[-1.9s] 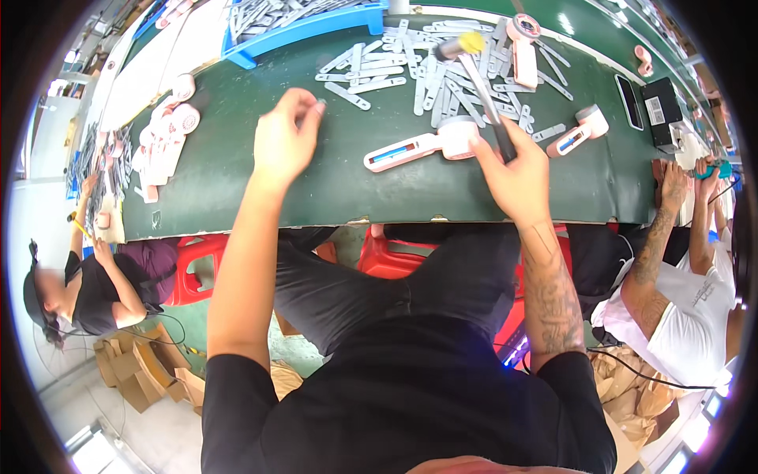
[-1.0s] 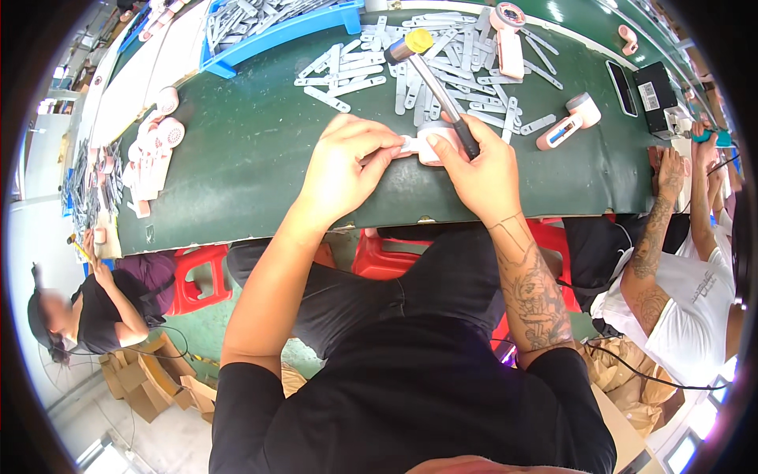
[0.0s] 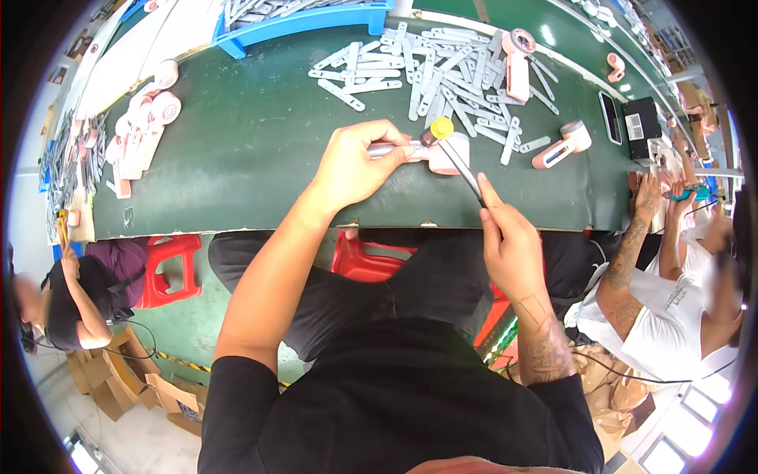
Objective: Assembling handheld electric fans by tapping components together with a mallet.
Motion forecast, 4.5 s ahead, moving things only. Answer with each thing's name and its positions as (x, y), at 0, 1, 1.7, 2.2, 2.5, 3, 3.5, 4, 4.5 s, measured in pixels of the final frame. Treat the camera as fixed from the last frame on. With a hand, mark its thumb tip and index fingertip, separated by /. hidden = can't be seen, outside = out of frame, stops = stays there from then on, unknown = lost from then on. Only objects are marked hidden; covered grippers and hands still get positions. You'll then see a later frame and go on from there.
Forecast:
yellow-tipped mallet: (463, 168) (403, 168) (595, 111) (571, 126) (570, 138) (495, 115) (520, 145) (518, 210) (517, 209)
pink handheld fan: (420, 152) (418, 149) (205, 163) (170, 138) stops
pink handheld fan: hidden hidden (571, 168) (555, 180) (536, 188) (477, 185) (475, 189) stops
left hand: (411, 153)/(403, 143) (389, 167)/(368, 118) (190, 194)/(175, 182) (504, 166)/(498, 152) (492, 121)/(482, 111) (465, 191)/(467, 184) (466, 193)/(462, 188) (466, 194)/(459, 190) (455, 204)/(444, 187)
right hand: (485, 213)/(481, 175) (441, 209)/(425, 171) (585, 134)/(597, 120) (572, 154)/(577, 140) (560, 166)/(562, 165) (487, 155)/(512, 139) (491, 182)/(504, 180) (530, 250)/(534, 218) (529, 252)/(535, 219)

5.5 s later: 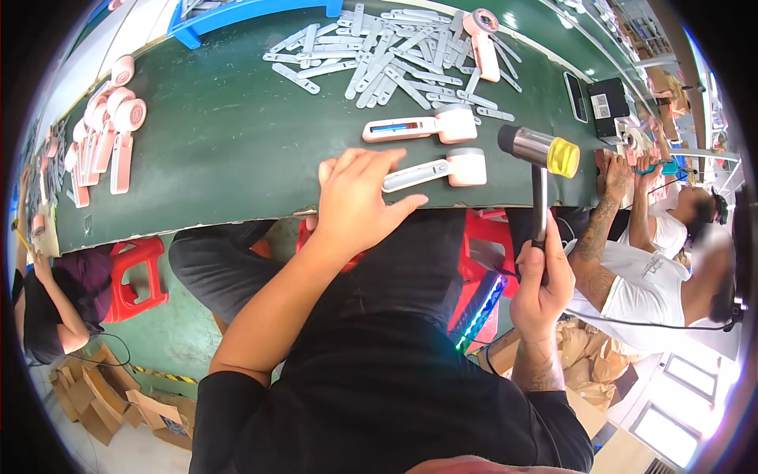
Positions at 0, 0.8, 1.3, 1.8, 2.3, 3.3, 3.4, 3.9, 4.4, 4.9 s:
yellow-tipped mallet: (539, 207) (448, 204) (444, 209) (531, 160) (526, 166) (439, 104) (440, 104) (446, 105) (479, 171) (462, 167)
pink handheld fan: (436, 172) (445, 171) (446, 171) (414, 192) (168, 146) (134, 138) stops
pink handheld fan: (420, 127) (420, 127) (420, 127) (420, 127) (420, 127) (403, 155) (404, 154) (408, 155) (406, 154) (398, 156)
gray plastic cover strip: (415, 177) (427, 176) (434, 173) (399, 201) hidden hidden hidden hidden hidden hidden
left hand: (411, 190)/(400, 176) (424, 190)/(413, 141) (421, 190)/(411, 142) (377, 207)/(380, 191) (172, 155)/(159, 145) (374, 156)/(374, 147) (380, 156)/(381, 147) (391, 160)/(391, 149) (388, 158)/(381, 153) (386, 163)/(372, 140)
right hand: (527, 248)/(538, 211) (479, 241)/(480, 203) (470, 245)/(469, 207) (523, 195)/(525, 172) (516, 197)/(518, 179) (425, 148)/(435, 132) (424, 150)/(433, 135) (425, 152)/(434, 135) (485, 220)/(484, 181) (479, 216)/(479, 176)

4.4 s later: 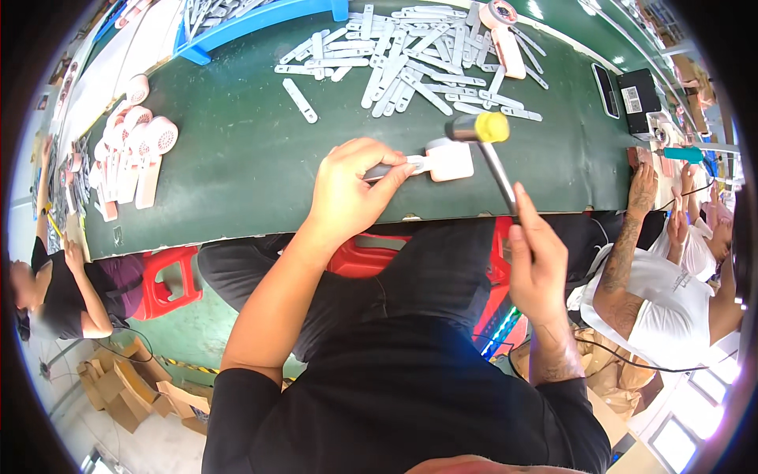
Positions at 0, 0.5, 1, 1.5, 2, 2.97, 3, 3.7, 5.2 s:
yellow-tipped mallet: (500, 178) (481, 175) (449, 191) (404, 191) (494, 161) (610, 47) (605, 56) (465, 133) (453, 204)
pink handheld fan: (420, 165) (414, 167) (411, 166) (413, 166) (418, 167) (167, 167) stops
pink handheld fan: (505, 38) (505, 38) (505, 38) (505, 38) (505, 38) (543, 55) (538, 67) (402, 186) (405, 183)
gray plastic cover strip: (300, 101) (300, 101) (300, 101) (300, 101) (300, 101) (300, 101) (300, 101) (300, 101) (373, 187)
left hand: (404, 167)/(397, 163) (402, 173)/(386, 150) (385, 189)/(370, 171) (386, 185)/(365, 135) (387, 190)/(376, 137) (210, 147)/(184, 136) (241, 148)/(226, 131) (355, 158)/(366, 142) (392, 189)/(385, 182)
right hand: (507, 230)/(505, 189) (500, 226)/(498, 185) (481, 235)/(469, 196) (448, 233)/(426, 192) (504, 205)/(509, 162) (572, 25)/(573, 43) (569, 35)/(568, 53) (435, 175)/(443, 146) (482, 243)/(475, 204)

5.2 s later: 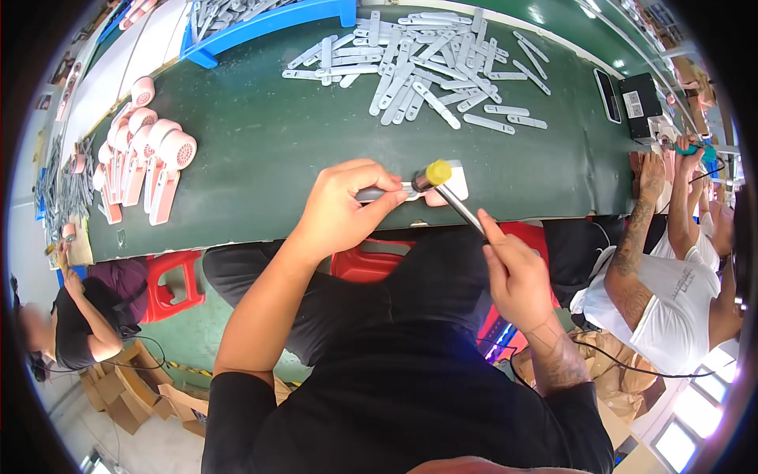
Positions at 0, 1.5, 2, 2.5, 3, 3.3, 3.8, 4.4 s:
yellow-tipped mallet: (462, 211) (399, 217) (498, 159) (512, 143) (515, 148) (508, 147) (506, 164) (523, 53)
pink handheld fan: (415, 190) (407, 190) (404, 189) (208, 181) (182, 147) (146, 141) hidden hidden
gray plastic cover strip: (385, 193) (391, 190) (389, 191) (197, 205) hidden hidden hidden hidden
left hand: (402, 195)/(396, 188) (386, 205)/(365, 152) (390, 211)/(384, 169) (220, 209)/(177, 181) (192, 160)/(153, 131) (160, 143)/(116, 135) (265, 154)/(256, 147) (264, 146)/(258, 144)
right hand: (490, 250)/(484, 211) (436, 252)/(417, 212) (500, 202)/(504, 164) (524, 162)/(516, 144) (522, 167)/(513, 150) (517, 166)/(508, 149) (482, 192)/(489, 186) (530, 89)/(536, 65)

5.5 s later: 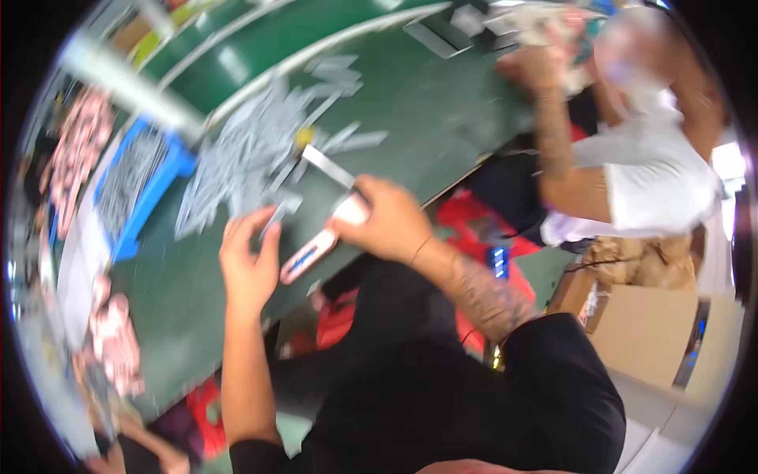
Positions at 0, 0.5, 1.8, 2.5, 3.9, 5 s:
yellow-tipped mallet: (335, 173) (287, 190) (324, 253) (302, 274) (399, 156) (426, 121)
pink handheld fan: (324, 239) (296, 255) (295, 256) (292, 258) (143, 327) (131, 336)
gray plastic cover strip: (275, 219) (280, 274) (283, 270) (286, 270) hidden hidden
left hand: (276, 224)/(274, 209) (284, 268)/(279, 264) (287, 288)/(267, 278) (292, 285)/(264, 270) (146, 315)/(129, 316) (168, 126)/(152, 129)
right hand: (334, 223)/(358, 190) (291, 247)/(313, 208) (363, 272)/(328, 249) (347, 290)/(305, 274) (422, 158)/(417, 145) (435, 134)/(434, 120)

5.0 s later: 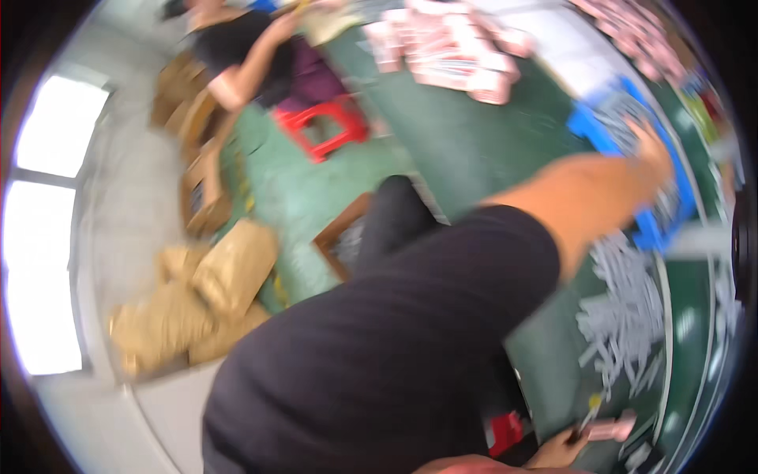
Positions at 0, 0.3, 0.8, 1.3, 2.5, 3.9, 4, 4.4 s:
yellow-tipped mallet: (586, 421) (571, 408) (570, 403) (571, 404) (578, 397) (604, 405) (606, 400) (607, 408)
pink handheld fan: (610, 429) (610, 429) (610, 429) (610, 429) (610, 429) (561, 405) (565, 398) (569, 395)
handful of gray cover strips: hidden (624, 140) (648, 152) (657, 149) (637, 319) (611, 309) (618, 300) (605, 275)
left hand: (654, 177)/(652, 150) (627, 154)/(651, 147) (630, 140)/(658, 141) (641, 142)/(671, 136) (626, 304)/(644, 310) (561, 342)/(588, 324) (582, 356)/(624, 335) (581, 331)/(617, 309)
right hand: (576, 427)/(585, 425) (567, 420)/(570, 421) (568, 418)/(568, 423) (567, 418)/(568, 422) (571, 415)/(572, 420) (572, 408)/(584, 406) (575, 401)/(587, 402) (579, 402)/(587, 403)

